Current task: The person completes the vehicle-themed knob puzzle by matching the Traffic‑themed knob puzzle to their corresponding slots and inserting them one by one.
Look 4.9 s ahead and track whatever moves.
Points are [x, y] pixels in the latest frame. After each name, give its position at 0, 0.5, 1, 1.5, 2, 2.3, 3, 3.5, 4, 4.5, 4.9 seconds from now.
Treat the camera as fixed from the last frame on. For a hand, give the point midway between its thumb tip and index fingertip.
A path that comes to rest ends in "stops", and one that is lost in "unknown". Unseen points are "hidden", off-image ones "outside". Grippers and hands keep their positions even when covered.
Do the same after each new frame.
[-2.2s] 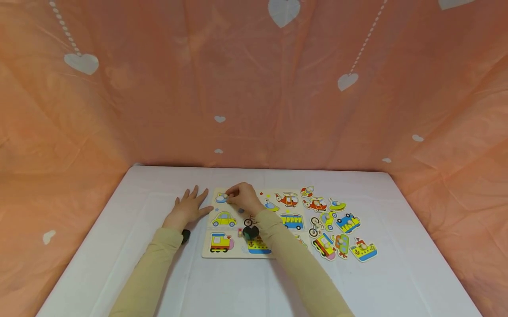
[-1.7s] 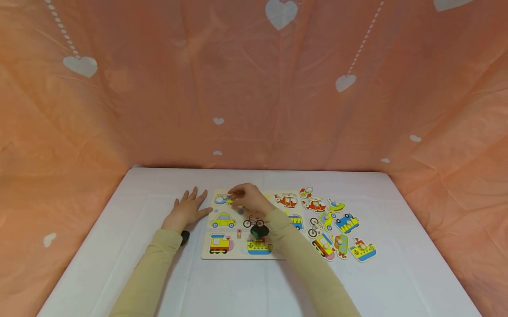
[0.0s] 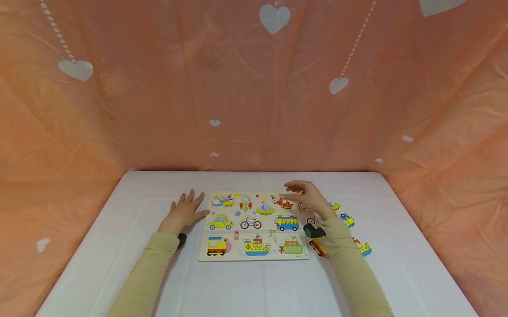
red-finned rocket puzzle piece: hidden [302, 194] [302, 193] [302, 193] [302, 194] [302, 194] [304, 192] [297, 192] [287, 190] [275, 190] [265, 192]

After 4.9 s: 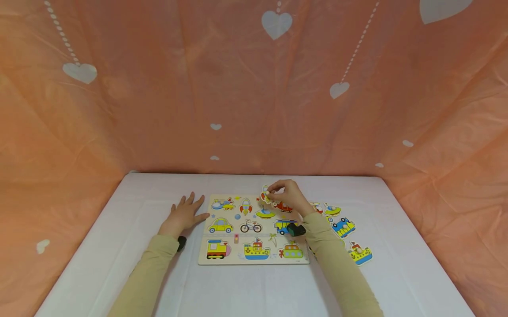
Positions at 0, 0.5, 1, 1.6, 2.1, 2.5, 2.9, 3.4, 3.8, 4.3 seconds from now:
red-finned rocket puzzle piece: [265, 195] [256, 200] [250, 204] [246, 207] stops
right hand: [264, 194] [255, 198] [249, 202] [244, 204] [242, 206] [242, 206] [241, 207] [242, 206] [246, 202] [254, 199]

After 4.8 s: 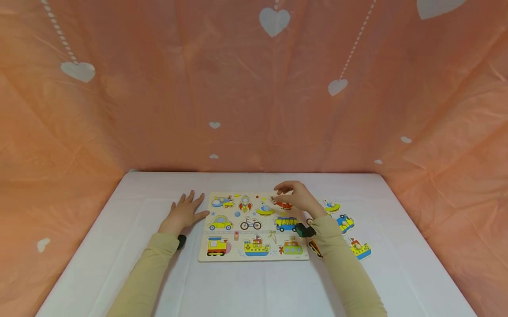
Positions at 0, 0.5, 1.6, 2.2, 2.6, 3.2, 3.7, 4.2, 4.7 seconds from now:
yellow and blue flying saucer puzzle piece: [332, 206] [332, 206] [332, 206] [332, 206] [332, 206] [332, 206] [332, 206] [329, 204] [322, 202]

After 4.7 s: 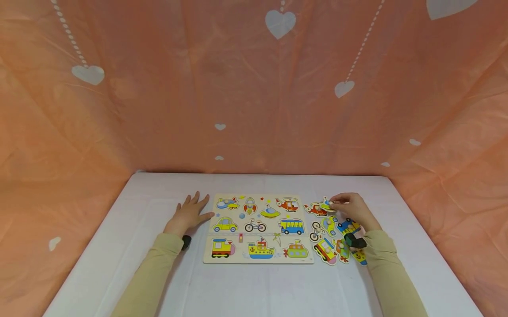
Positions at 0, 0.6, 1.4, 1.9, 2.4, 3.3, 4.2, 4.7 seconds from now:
yellow and blue flying saucer puzzle piece: [327, 205] [316, 204] [294, 205] [285, 206] [280, 207] [271, 211] stops
right hand: [326, 204] [314, 203] [293, 203] [284, 204] [279, 205] [270, 210] stops

